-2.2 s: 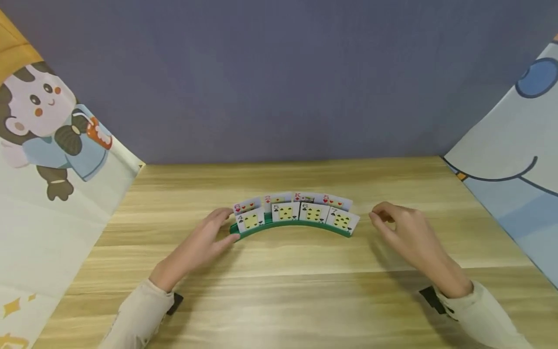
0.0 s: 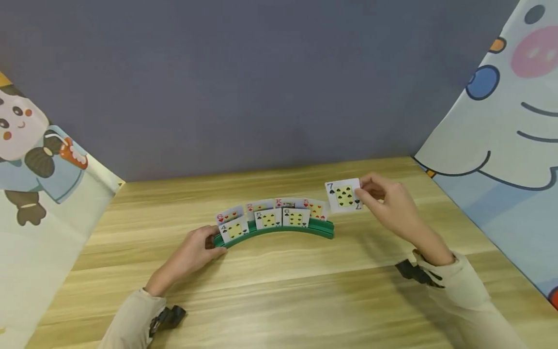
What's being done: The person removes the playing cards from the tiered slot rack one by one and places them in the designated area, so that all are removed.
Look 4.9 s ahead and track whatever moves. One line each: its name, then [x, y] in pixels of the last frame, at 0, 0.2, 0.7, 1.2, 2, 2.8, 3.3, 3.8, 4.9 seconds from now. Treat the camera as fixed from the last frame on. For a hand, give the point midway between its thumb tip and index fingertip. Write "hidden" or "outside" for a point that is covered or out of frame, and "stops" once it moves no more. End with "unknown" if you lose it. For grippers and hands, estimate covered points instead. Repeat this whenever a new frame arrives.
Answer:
seven of spades playing card: [344, 196] [344, 181] [355, 179] [344, 190] [336, 193] [335, 198] stops
right hand: [360, 190] [362, 176] [369, 172] [358, 186] [350, 191] [348, 197] [351, 198] [350, 199] [345, 194]

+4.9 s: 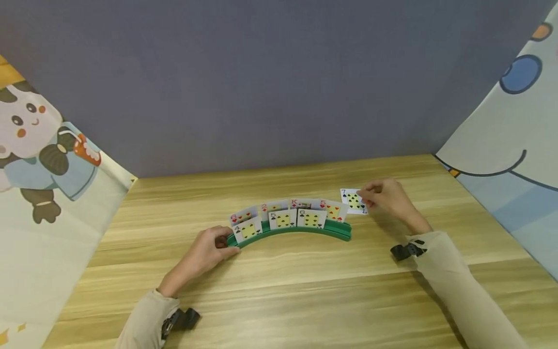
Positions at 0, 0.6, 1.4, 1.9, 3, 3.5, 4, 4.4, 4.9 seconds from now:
six of spades playing card: [311, 219] [311, 219] [311, 219] [311, 219] [310, 215] [311, 205] [320, 196] [330, 180] [354, 165]
right hand: [363, 195] [349, 186] [322, 211] [322, 218] [323, 223] [324, 216] [334, 205] [345, 185] [369, 167]

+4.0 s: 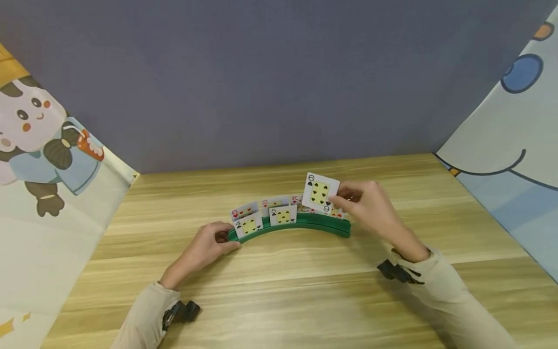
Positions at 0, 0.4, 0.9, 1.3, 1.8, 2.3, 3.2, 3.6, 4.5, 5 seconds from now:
six of spades playing card: [320, 193] [330, 178] [356, 163] [368, 164] [378, 170] [381, 183] [386, 198] [385, 198] stops
right hand: [334, 202] [345, 183] [369, 165] [381, 162] [393, 169] [396, 180] [400, 198] [399, 198] [400, 199] [396, 191]

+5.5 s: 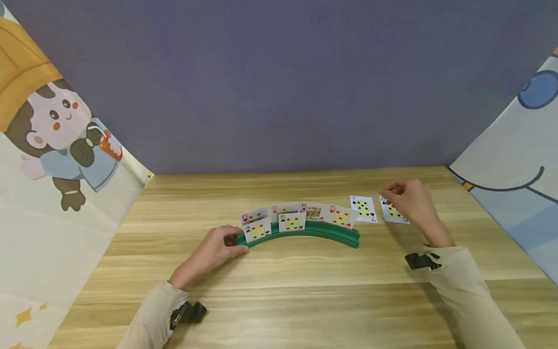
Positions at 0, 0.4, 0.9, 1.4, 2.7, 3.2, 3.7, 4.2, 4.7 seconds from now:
five of spades playing card: [292, 222] [292, 222] [292, 222] [292, 222] [295, 219] [296, 217] [296, 214] [301, 213] [331, 203]
right hand: [387, 193] [368, 189] [337, 193] [299, 208] [299, 222] [300, 217] [302, 213] [307, 209] [339, 196]

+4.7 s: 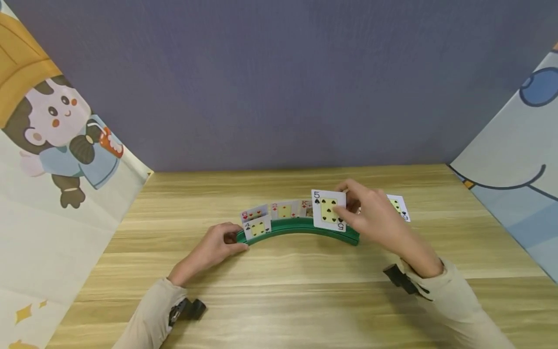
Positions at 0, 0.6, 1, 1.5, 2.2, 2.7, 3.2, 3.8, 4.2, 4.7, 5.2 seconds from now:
five of spades playing card: [329, 210] [365, 187] [390, 176] [401, 179] [417, 190] [426, 201] [429, 210] [427, 211] [427, 212] stops
right hand: [337, 204] [377, 184] [401, 172] [413, 174] [431, 179] [442, 195] [446, 210] [443, 215] [442, 216] [443, 212] [424, 188]

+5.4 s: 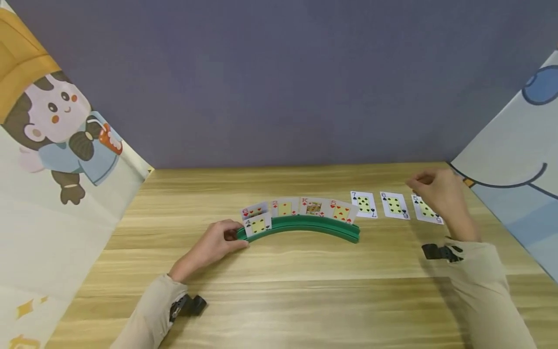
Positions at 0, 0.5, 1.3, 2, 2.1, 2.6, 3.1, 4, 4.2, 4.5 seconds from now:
four of spades playing card: [258, 225] [258, 225] [258, 225] [256, 230] [257, 230] [259, 228] [265, 220] [313, 202] [333, 194] [366, 184]
right hand: [413, 181] [372, 184] [276, 220] [264, 226] [266, 227] [267, 225] [274, 218] [325, 194] [347, 186] [383, 177]

